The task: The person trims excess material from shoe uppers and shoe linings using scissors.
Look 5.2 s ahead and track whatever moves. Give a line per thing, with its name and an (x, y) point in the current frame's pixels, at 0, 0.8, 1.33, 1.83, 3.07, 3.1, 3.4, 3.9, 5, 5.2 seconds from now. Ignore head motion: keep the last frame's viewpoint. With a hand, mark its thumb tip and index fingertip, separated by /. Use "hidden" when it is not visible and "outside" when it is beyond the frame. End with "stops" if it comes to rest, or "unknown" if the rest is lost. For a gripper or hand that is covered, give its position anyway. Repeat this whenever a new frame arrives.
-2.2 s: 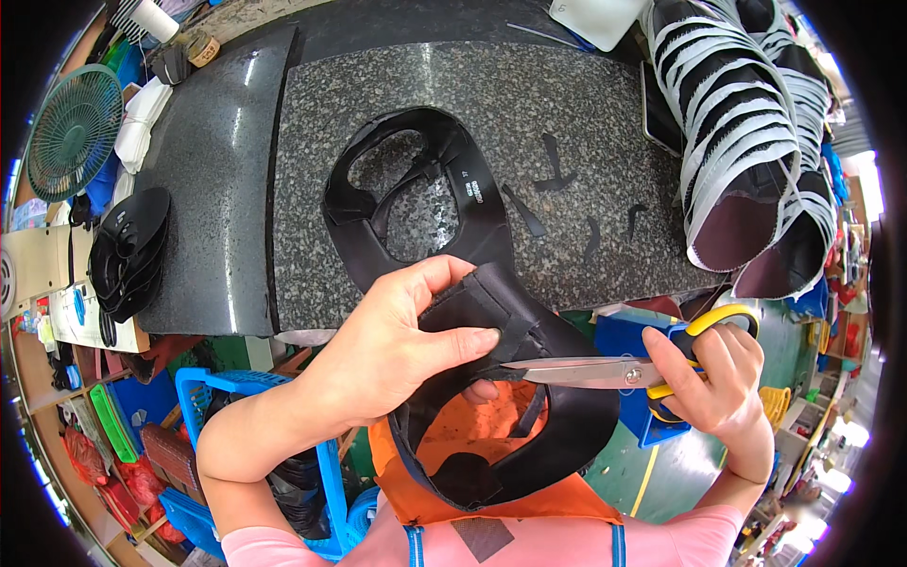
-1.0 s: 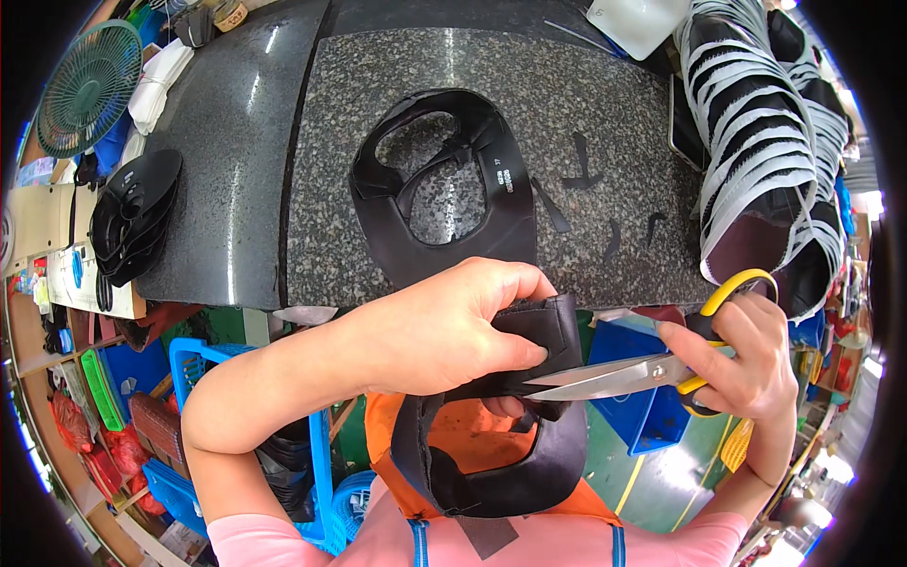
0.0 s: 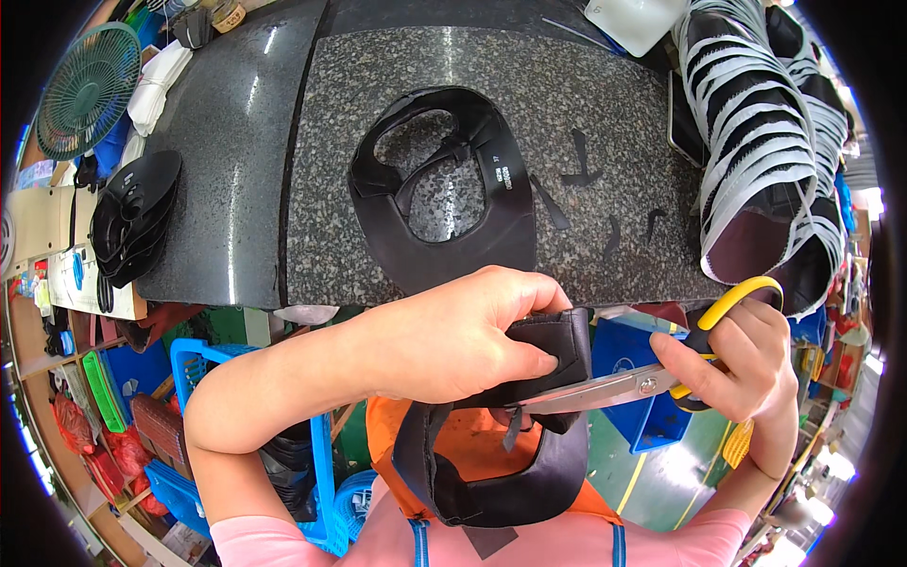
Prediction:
yellow-handled scissors: (648, 383) (667, 180) (618, 208) (649, 312) (576, 313) (576, 313) (583, 315) (618, 321) (604, 342) (599, 361)
black leather shoe upper: (496, 411) (531, 296) (524, 238) (539, 252) (532, 245) (532, 245) (539, 245) (546, 261) (493, 275) (498, 287)
left hand: (550, 372)/(569, 346) (380, 116)/(489, 144) (445, 202)/(462, 189) (475, 247)/(477, 205) (470, 271)/(480, 230) (471, 272)/(481, 228) (489, 277)/(487, 224) (488, 293)/(479, 241) (421, 281)/(422, 233) (421, 293)/(423, 235)
right hand: (692, 372)/(659, 340) (617, 247)/(643, 175) (618, 276)/(633, 197) (616, 314)/(676, 275) (590, 360)/(599, 289) (589, 361)/(598, 291) (596, 363)/(604, 294) (640, 369)/(642, 297) (631, 364)/(630, 311) (625, 379)/(628, 336)

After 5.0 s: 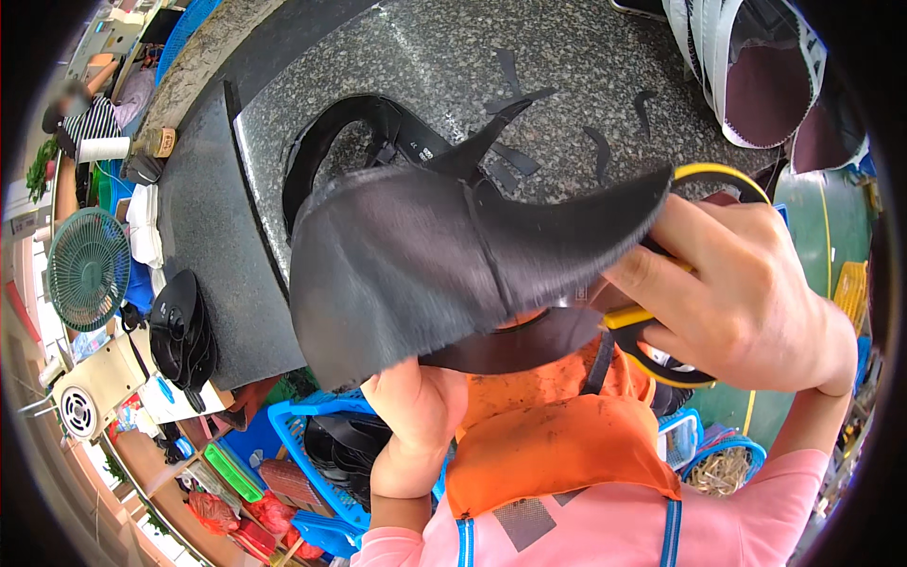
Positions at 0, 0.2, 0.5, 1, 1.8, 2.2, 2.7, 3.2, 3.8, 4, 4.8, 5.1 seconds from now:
yellow-handled scissors: (612, 301) (616, 324) (614, 327) (627, 360) (585, 305) (579, 237) (584, 261) (597, 271) (617, 268) (624, 267) (615, 273) (607, 283)
black leather shoe upper: (461, 269) (465, 282) (458, 291) (472, 307) (396, 261) (366, 296) (378, 341) (398, 340) (418, 343) (408, 345) (430, 340) (435, 324)
left hand: (380, 314)/(370, 263) (379, 328)/(367, 267) (377, 324)/(373, 266) (380, 327)/(377, 273) (372, 271)/(380, 240) (364, 310)/(379, 265) (354, 294)/(392, 309) (362, 306)/(408, 314) (370, 346)/(417, 310) (359, 355)/(415, 343) (372, 369)/(429, 347) (394, 378)/(443, 324)
right hand: (662, 312)/(629, 253) (661, 333)/(639, 284) (656, 331)/(636, 288) (650, 339)/(634, 302) (667, 322)/(603, 256) (659, 247)/(572, 172) (649, 303)/(579, 222) (670, 302)/(593, 224) (671, 298)/(600, 218) (677, 295)/(607, 217) (685, 293)/(604, 212) (667, 291)/(583, 229)

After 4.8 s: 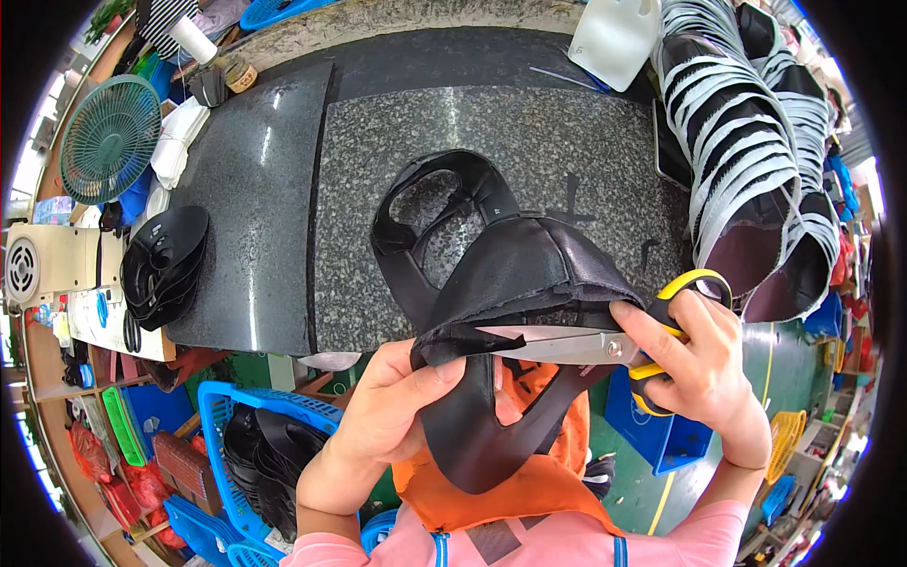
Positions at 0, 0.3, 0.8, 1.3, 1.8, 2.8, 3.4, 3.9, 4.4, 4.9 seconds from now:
yellow-handled scissors: (612, 347) (606, 352) (607, 345) (604, 339) (647, 303) (615, 317) (552, 269) (553, 320) (569, 341) (581, 345)
black leather shoe upper: (517, 347) (517, 340) (536, 343) (532, 342) (392, 327) (167, 244) (173, 237) stops
black leather shoe upper: (442, 227) (442, 227) (442, 227) (442, 227) (442, 227) (442, 227) (486, 319) (499, 331) (506, 346) (512, 353)
left hand: (448, 361)/(495, 358) (463, 373)/(509, 345) (478, 378)/(523, 350) (488, 389)/(525, 356) (365, 297)/(402, 291) (145, 249)/(125, 226) (444, 246)/(449, 237) (443, 309)/(458, 297) (450, 332)/(441, 313) (461, 338)/(454, 319)
right hand: (649, 373)/(624, 306) (638, 370)/(610, 313) (642, 349)/(610, 308) (636, 325)/(597, 303) (640, 299)/(638, 262) (631, 342)/(622, 296) (532, 306)/(540, 255) (558, 369)/(573, 304) (586, 377)/(588, 316) (605, 375)/(599, 318)

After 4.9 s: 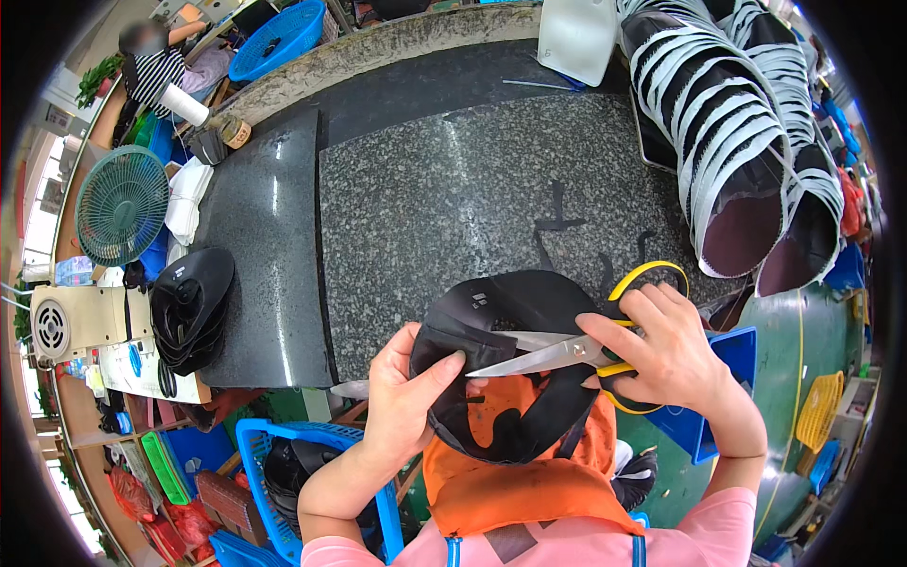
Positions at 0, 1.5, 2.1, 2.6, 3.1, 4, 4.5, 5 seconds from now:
yellow-handled scissors: (580, 349) (590, 316) (589, 378) (592, 379) (610, 380) (620, 393) (624, 395) (623, 400)
black leather shoe upper: (507, 366) (521, 410) (480, 410) (479, 413) (498, 403) (508, 410) (509, 421) (511, 434)
left hand: (458, 356)/(451, 340) (498, 381)/(504, 360) (481, 354)/(494, 354) (486, 354)/(502, 353) (479, 356)/(487, 335) (494, 368)/(496, 343) (508, 386)/(510, 359) (517, 397)/(520, 367)
right hand: (610, 375)/(591, 321) (583, 382)/(575, 296) (622, 374)/(593, 347) (635, 366)/(601, 343) (645, 376)/(623, 345) (653, 380)/(632, 353) (660, 388)/(626, 356) (669, 386)/(628, 357)

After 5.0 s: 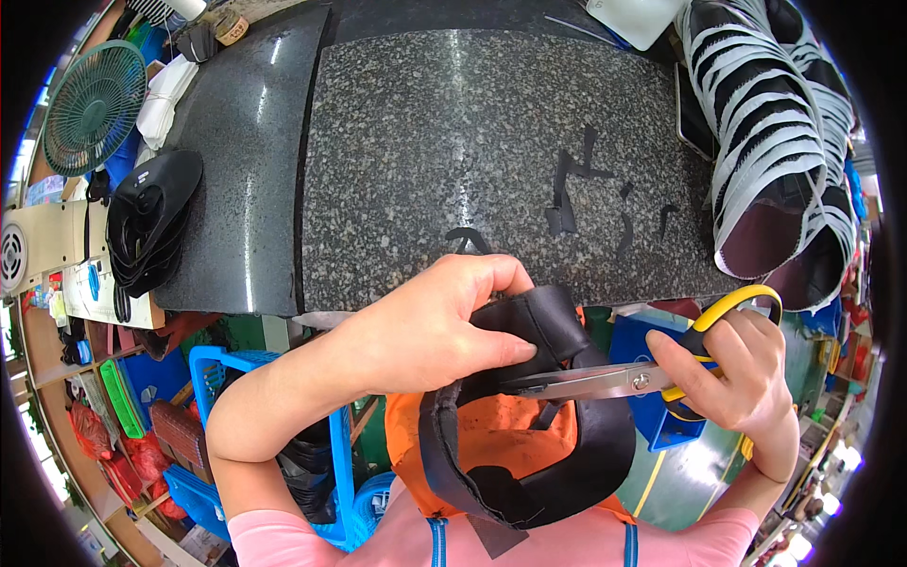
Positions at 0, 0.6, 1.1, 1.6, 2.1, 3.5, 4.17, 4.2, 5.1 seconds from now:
yellow-handled scissors: (641, 380) (638, 378) (559, 205) (599, 171) (548, 281) (543, 287) (553, 305) (553, 299) (563, 315)
black leather shoe upper: (524, 404) (503, 412) (524, 282) (558, 278) (488, 171) (479, 196) (487, 227) (484, 226) (435, 221)
left hand: (531, 357)/(535, 322) (543, 349)/(549, 332) (464, 248)/(444, 180) (488, 213)/(488, 190) (433, 221)/(417, 200) (444, 262)/(466, 230) (476, 277)/(466, 224) (481, 285)/(472, 228) (439, 290)/(442, 258)
right hand: (686, 374)/(659, 334) (671, 372)/(650, 336) (561, 259)/(554, 195) (631, 208)/(617, 142) (529, 339)/(568, 282) (554, 334)/(568, 264) (556, 326)/(569, 256) (559, 326)/(572, 256) (576, 342)/(589, 282)

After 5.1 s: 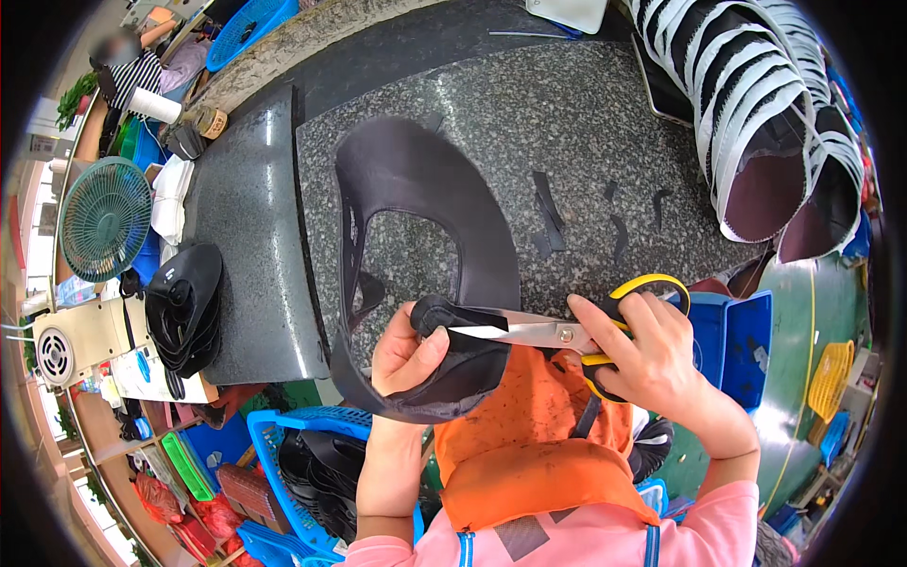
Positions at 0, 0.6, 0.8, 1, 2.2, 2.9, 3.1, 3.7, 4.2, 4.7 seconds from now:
yellow-handled scissors: (565, 335) (564, 344) (567, 347) (574, 351) (533, 333) (579, 344) (589, 349) (576, 323) (576, 355) (577, 358)
black leather shoe upper: (425, 276) (438, 308) (441, 310) (447, 308) (426, 275) (462, 318) (477, 331) (450, 322) (451, 337) (454, 342)
left hand: (443, 338)/(440, 308) (466, 361)/(452, 349) (470, 363)/(455, 347) (463, 369)/(452, 355) (409, 343)/(353, 301) (422, 349)/(383, 313) (425, 350)/(387, 306) (391, 340)/(377, 316) (383, 354)/(382, 327) (394, 364)/(377, 326)
right hand: (588, 356)/(581, 300) (607, 360)/(572, 310) (605, 365)/(575, 312) (610, 373)/(582, 316) (575, 365)/(541, 304) (606, 369)/(570, 311) (619, 361)/(596, 320) (613, 330)/(598, 300) (605, 356)/(589, 326) (610, 358)/(590, 324)

